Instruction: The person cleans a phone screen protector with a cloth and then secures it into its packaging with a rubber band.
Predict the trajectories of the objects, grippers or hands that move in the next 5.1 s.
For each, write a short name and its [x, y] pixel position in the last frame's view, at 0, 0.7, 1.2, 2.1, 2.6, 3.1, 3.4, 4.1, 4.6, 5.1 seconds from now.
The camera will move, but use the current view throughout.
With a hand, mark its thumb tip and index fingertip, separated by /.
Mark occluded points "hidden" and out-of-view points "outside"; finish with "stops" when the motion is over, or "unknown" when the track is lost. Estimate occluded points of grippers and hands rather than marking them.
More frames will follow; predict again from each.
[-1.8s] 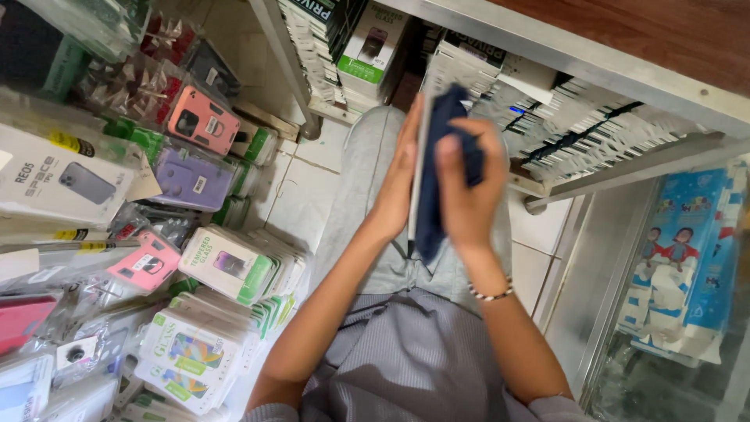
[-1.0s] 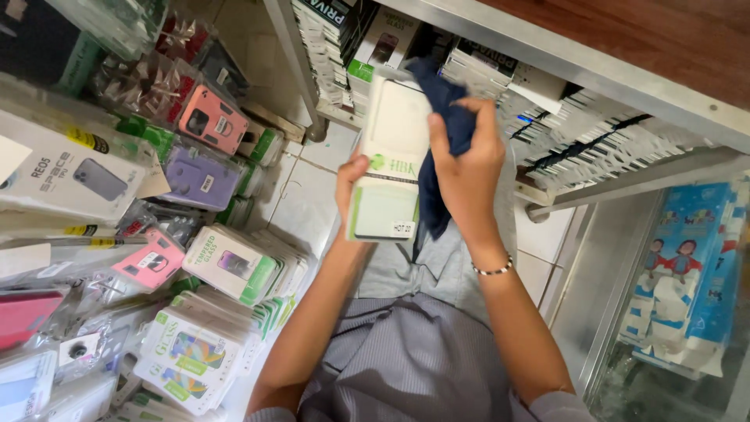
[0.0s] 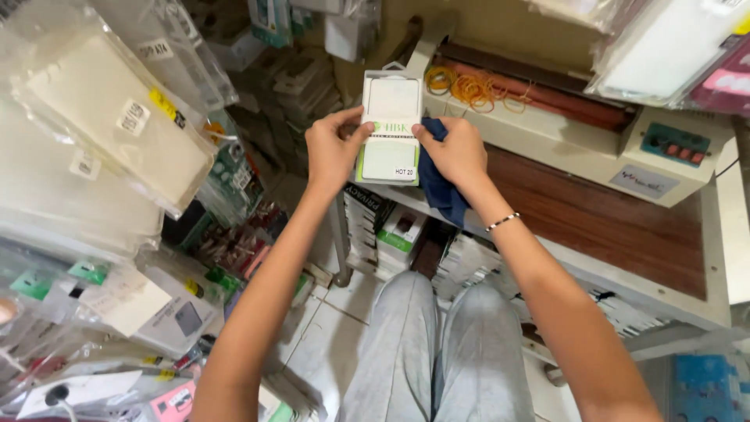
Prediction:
stack of white and green HBK screen protector packs: [390, 129] [399, 145] [402, 150] [402, 150] [402, 150] [402, 150] [397, 159] [398, 169] [459, 175] [510, 170]
dark blue cloth: [439, 178] [546, 204] [588, 227] stops
yellow rubber band: hidden hidden hidden hidden [457, 118] [431, 151] [450, 170] [437, 178] [494, 202] [526, 227]
left hand: [371, 126]/[361, 107] [390, 134]/[381, 114] [503, 137]/[505, 140] [506, 136]/[510, 124] [435, 131]/[429, 122] [394, 157]/[397, 158] [380, 147]/[370, 143] [397, 154]/[391, 170] [453, 193]/[435, 153] [488, 198]/[479, 135]
right hand: [415, 127]/[427, 135] [536, 171]/[552, 168] [552, 146]/[555, 142] [524, 143]/[529, 138] [479, 106]/[451, 107] [382, 149]/[435, 61] [437, 129]/[429, 136] [418, 147]/[401, 158] [466, 171]/[460, 162] [503, 189]/[532, 163]

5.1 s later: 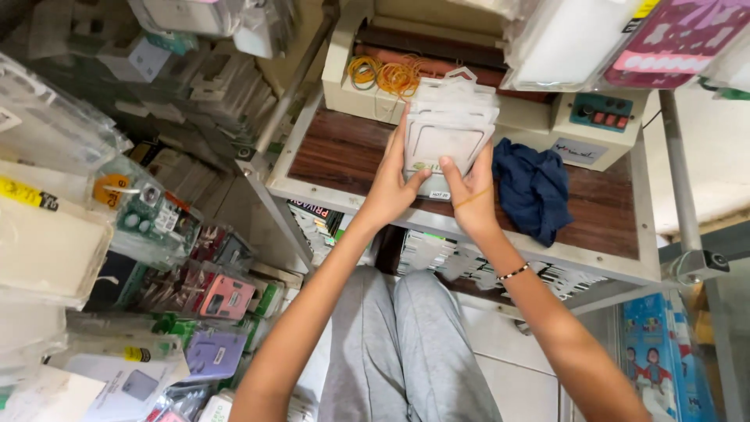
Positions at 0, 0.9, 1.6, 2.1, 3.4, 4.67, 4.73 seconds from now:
dark blue cloth: [532, 188] [532, 188] [532, 188] [532, 188] [519, 169] [520, 132] [498, 136]
yellow rubber band: [473, 197] [473, 205] [468, 206] [469, 206] [553, 201] [560, 81] [528, 111]
right hand: [443, 160]/[468, 125] [453, 175]/[469, 135] [447, 177]/[463, 137] [443, 178]/[464, 130] [512, 189]/[511, 169] [485, 104]/[495, 97] [482, 109]/[491, 102]

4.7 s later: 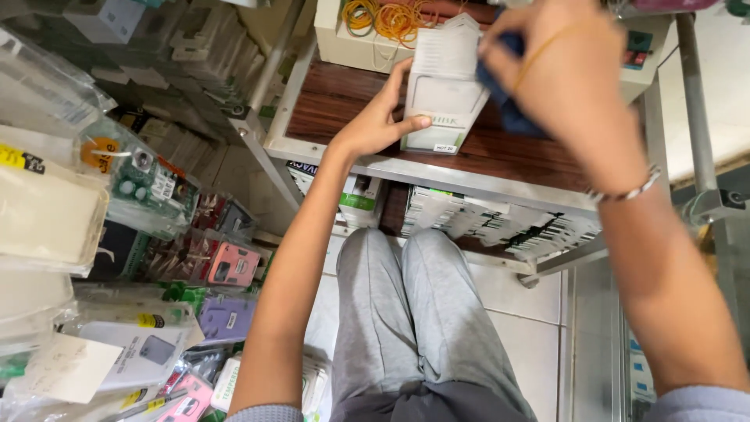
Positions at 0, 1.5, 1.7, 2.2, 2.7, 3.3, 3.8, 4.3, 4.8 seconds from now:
stack of white and green HBK screen protector packs: [446, 93] [457, 93] [455, 93] [447, 84] [433, 74] [439, 133] [434, 130] [437, 124] [443, 108]
dark blue cloth: [509, 82] [502, 45] [560, 126] [596, 139] stops
yellow rubber band: [545, 49] hidden [634, 112] [515, 113] hidden hidden hidden hidden [510, 108]
left hand: [432, 122]/[420, 55] [437, 126]/[424, 60] [436, 124]/[423, 58] [429, 118]/[417, 46] [530, 125]/[518, 123] [523, 118]/[517, 108] [524, 113]/[516, 106] [528, 126]/[529, 120] [510, 79]/[528, 65]
right hand: [495, 50]/[505, 42] [516, 5]/outside [553, 101]/[564, 93] [446, 108]/[473, 41] [480, 82]/[483, 55] [483, 107]/[486, 92] [482, 113]/[489, 90] [475, 109]/[484, 76] [452, 119]/[490, 59]

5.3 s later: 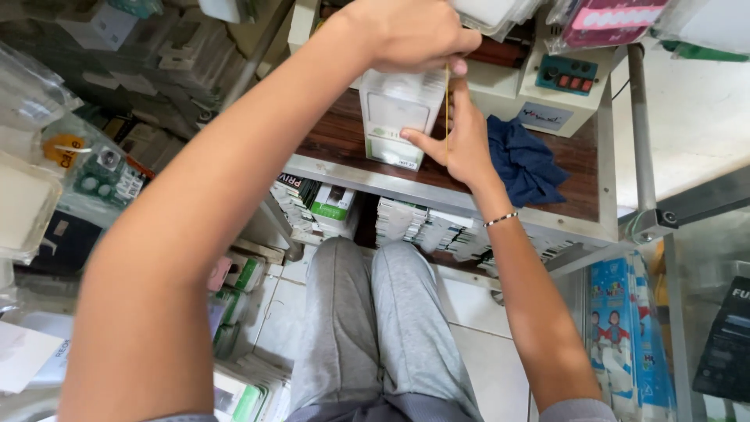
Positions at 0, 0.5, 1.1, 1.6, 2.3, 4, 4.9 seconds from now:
stack of white and green HBK screen protector packs: [400, 115] [411, 141] [367, 226] [361, 253] [362, 253] [361, 175] [339, 251]
yellow rubber band: [448, 103] [437, 68] [339, 188] [340, 241] [361, 260] hidden hidden
left hand: [465, 69]/[452, 45] [442, 6]/[416, 8] [303, 139]/[286, 150] [318, 257]/[310, 224] [352, 281]/[307, 229] [343, 180]/[329, 158] [311, 255]/[322, 261]
right hand: [403, 133]/[438, 83] [417, 134]/[433, 84] [379, 212]/[373, 171] [366, 241]/[365, 218] [399, 229]/[387, 231] [385, 140]/[399, 135] [356, 229]/[355, 228]

